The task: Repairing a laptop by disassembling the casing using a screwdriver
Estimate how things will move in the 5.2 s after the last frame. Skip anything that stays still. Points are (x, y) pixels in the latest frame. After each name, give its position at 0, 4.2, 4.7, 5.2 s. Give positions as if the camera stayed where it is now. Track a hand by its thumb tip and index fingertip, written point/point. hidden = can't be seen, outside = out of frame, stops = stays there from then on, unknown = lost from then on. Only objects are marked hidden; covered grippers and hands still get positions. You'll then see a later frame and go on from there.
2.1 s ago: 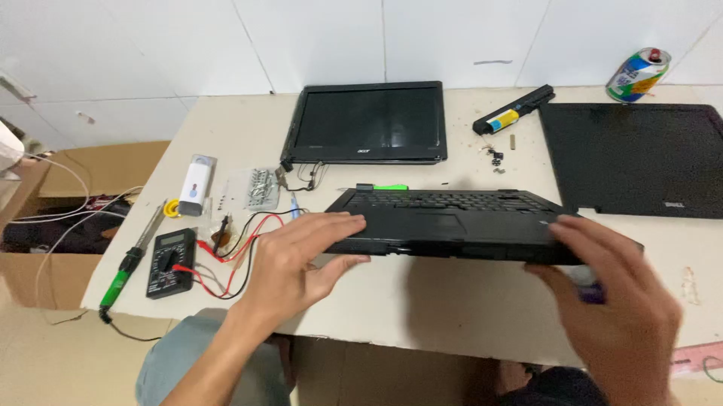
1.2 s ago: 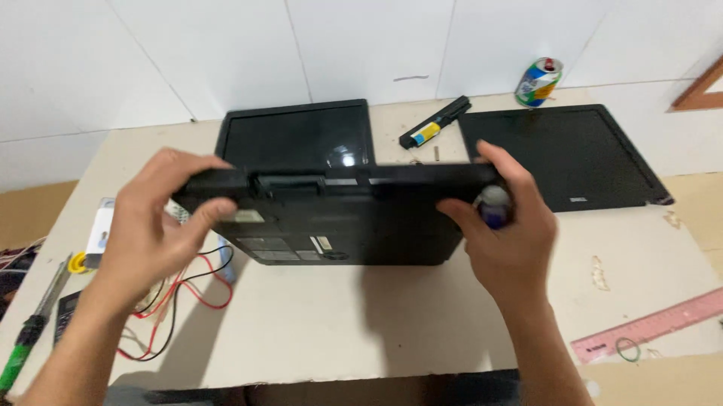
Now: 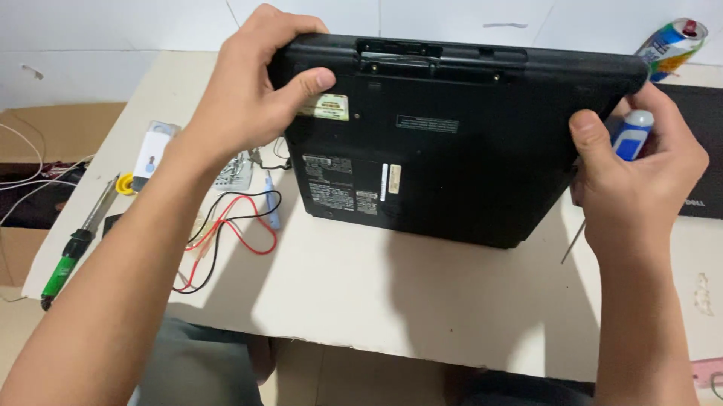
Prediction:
black laptop base with keyboard: (435, 141) (284, 150) (375, 152) (399, 146)
blue-handled screwdriver: (627, 144) (343, 237) (538, 330) (519, 292)
left hand: (334, 73)/(327, 43) (359, 115)/(363, 132) (332, 178)/(342, 167) (376, 183)/(377, 170)
right hand: (577, 108)/(606, 123) (376, 268)/(371, 267) (586, 348)/(539, 370) (561, 307)/(531, 316)

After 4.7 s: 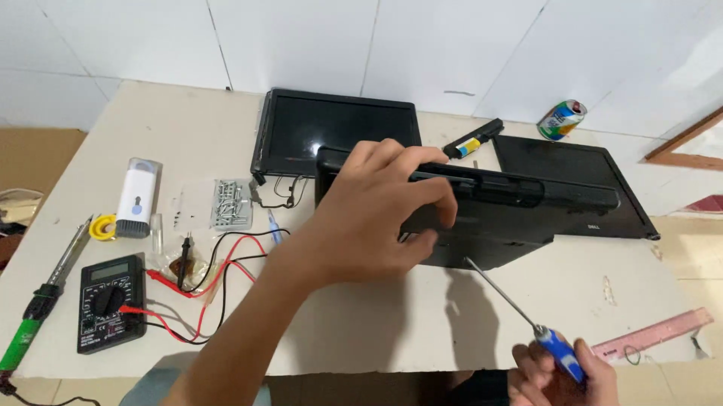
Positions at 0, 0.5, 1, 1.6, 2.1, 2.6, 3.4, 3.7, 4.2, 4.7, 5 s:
black laptop base with keyboard: (469, 214) (480, 209) (478, 206) (477, 209) (473, 214) (429, 219) (457, 221) (485, 215) (494, 204) (513, 204) (518, 204)
blue-handled screwdriver: (544, 336) (531, 309) (549, 315) (462, 323) (532, 281) (527, 244) (524, 239) (535, 262) (516, 255) (574, 272) (555, 266)
left hand: (427, 233)/(439, 225) (464, 236)/(459, 226) (464, 220)/(459, 224) (463, 231)/(463, 238) (456, 235)/(457, 240) (219, 175)/(222, 165) (426, 216)/(443, 156) (462, 227)/(465, 214) (463, 213)/(467, 213) (475, 194)/(468, 201) (478, 193)/(471, 202)
right hand: (580, 345)/(552, 368) (563, 316)/(543, 326) (584, 327)/(566, 328) (460, 250)/(451, 257) (509, 244)/(493, 241) (498, 230)/(493, 226) (495, 233)/(489, 225) (486, 231)/(478, 224) (466, 223)/(458, 223) (658, 252)/(598, 265) (607, 257)/(579, 265)

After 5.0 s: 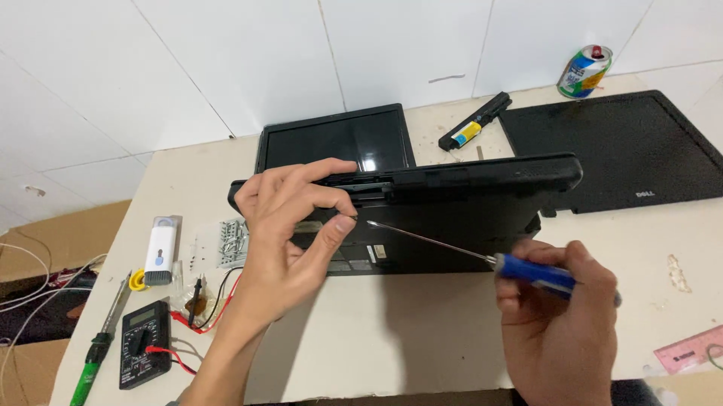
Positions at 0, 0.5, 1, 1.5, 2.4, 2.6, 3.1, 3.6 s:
black laptop base with keyboard: (407, 214) (406, 214) (396, 217) (402, 291) (404, 326) (400, 330) (397, 322) (405, 314)
blue-handled screwdriver: (514, 267) (497, 264) (501, 275) (619, 403) outside outside outside outside
tiny black screw: (355, 218) (354, 220) (359, 235) (369, 355) outside outside outside outside
left hand: (351, 213)/(353, 222) (352, 215)/(352, 225) (357, 230)/(355, 237) (362, 345)/(363, 351) outside outside outside outside
right hand: (578, 248)/(541, 263) (556, 246)/(521, 262) (544, 261)/(529, 282) (641, 324)/(564, 308) outside outside outside outside

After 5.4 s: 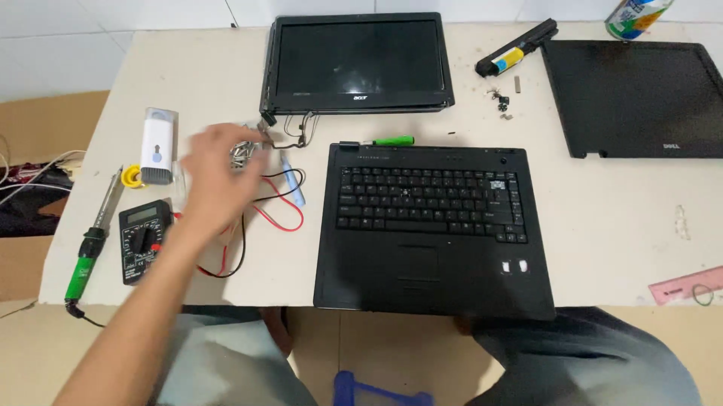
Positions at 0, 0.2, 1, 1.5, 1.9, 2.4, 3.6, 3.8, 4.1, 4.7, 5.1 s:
blue-handled screwdriver: hidden hidden (397, 91) (401, 88) (376, 64) (373, 69) (354, 82) (355, 80) (354, 91) (360, 92) (361, 106)
left hand: (260, 159)/(262, 143) (334, 153)/(341, 139) (360, 143)/(370, 134) (361, 142)/(370, 135) (357, 144)/(370, 137) (357, 146)/(363, 130) (368, 103)/(364, 92) (366, 112)/(364, 103) (367, 108)/(365, 104) (362, 110)/(368, 105) (369, 117)/(370, 101)

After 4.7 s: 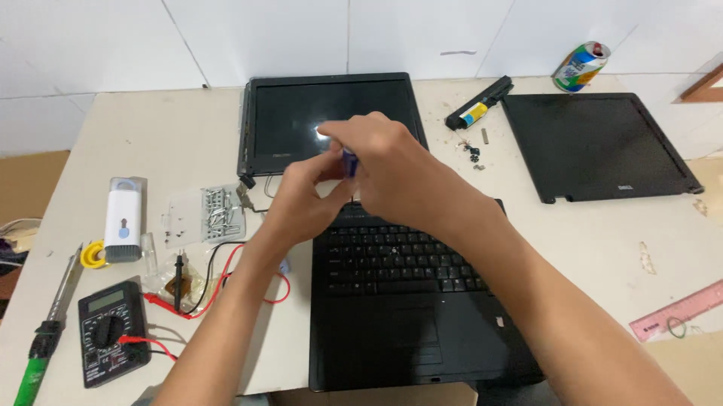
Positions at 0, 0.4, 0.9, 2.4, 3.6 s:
blue-handled screwdriver: (350, 166) (352, 179) (363, 171) (517, 165) (511, 168)
left hand: (352, 179)/(357, 174) (359, 186)/(358, 171) (343, 190)/(356, 174) (347, 205)/(344, 197) (344, 203)/(351, 186)
right hand: (366, 161)/(324, 136) (362, 168)/(328, 158) (383, 161)/(346, 151) (538, 165)/(561, 136) (531, 168)/(555, 138)

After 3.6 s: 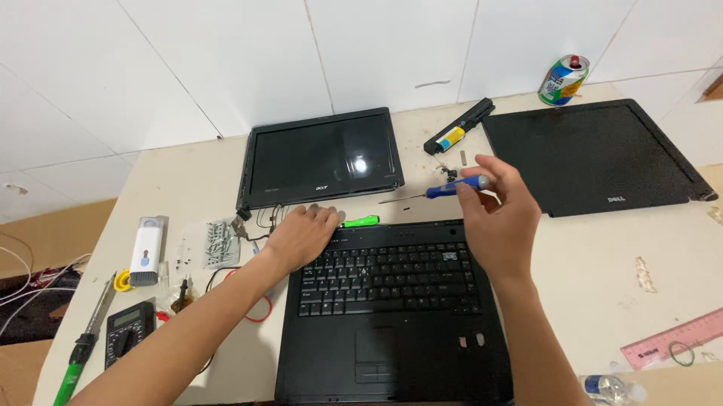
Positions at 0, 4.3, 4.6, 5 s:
blue-handled screwdriver: (443, 189) (449, 246) (434, 239) (456, 257)
left hand: (324, 229)/(331, 213) (20, 260)/(37, 242) unknown
right hand: (461, 188)/(479, 159) (470, 214)/(467, 204) (460, 202)/(454, 196) (481, 219)/(478, 211)

